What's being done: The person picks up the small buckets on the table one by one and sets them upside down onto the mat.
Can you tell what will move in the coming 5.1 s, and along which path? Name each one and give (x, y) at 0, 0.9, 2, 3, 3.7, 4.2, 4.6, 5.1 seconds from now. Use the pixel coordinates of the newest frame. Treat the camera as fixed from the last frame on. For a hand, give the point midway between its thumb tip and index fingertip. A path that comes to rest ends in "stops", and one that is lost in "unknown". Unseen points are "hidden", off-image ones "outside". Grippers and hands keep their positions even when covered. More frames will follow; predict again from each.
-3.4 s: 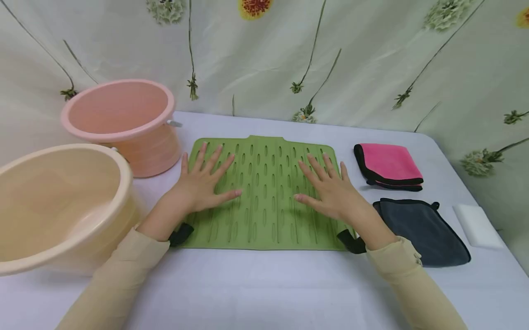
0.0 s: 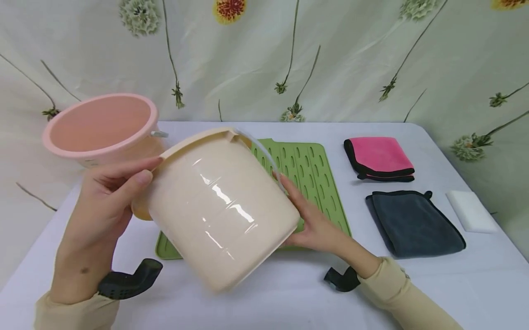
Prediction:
cream plastic bucket: (217, 207) (237, 193) (288, 144) (294, 142) stops
pink plastic bucket: (106, 134) (106, 134) (106, 134) (106, 134) (106, 134) (108, 141) (108, 140) (113, 146)
left hand: (148, 168) (165, 152) (258, 124) (247, 122) (85, 120) (120, 143) (118, 145) (109, 141)
right hand: (266, 210) (289, 180) (309, 111) (326, 122) (278, 192) (269, 245) unknown

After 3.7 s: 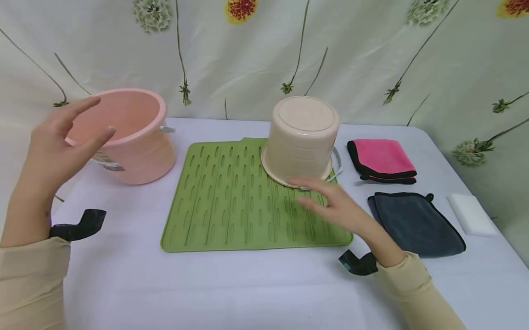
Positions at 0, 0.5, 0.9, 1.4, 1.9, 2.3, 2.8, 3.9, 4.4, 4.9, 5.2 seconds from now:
pink plastic bucket: (124, 136) (122, 134) (122, 133) (128, 140) (149, 138) (172, 143) (210, 172) (230, 172) (239, 182) (217, 163) (203, 168)
left hand: (99, 114) (130, 137) (129, 140) (121, 136) (112, 126) (103, 128) (124, 134) (151, 148) (212, 201) (171, 174) (165, 175)
right hand: (284, 189) (273, 241) unknown

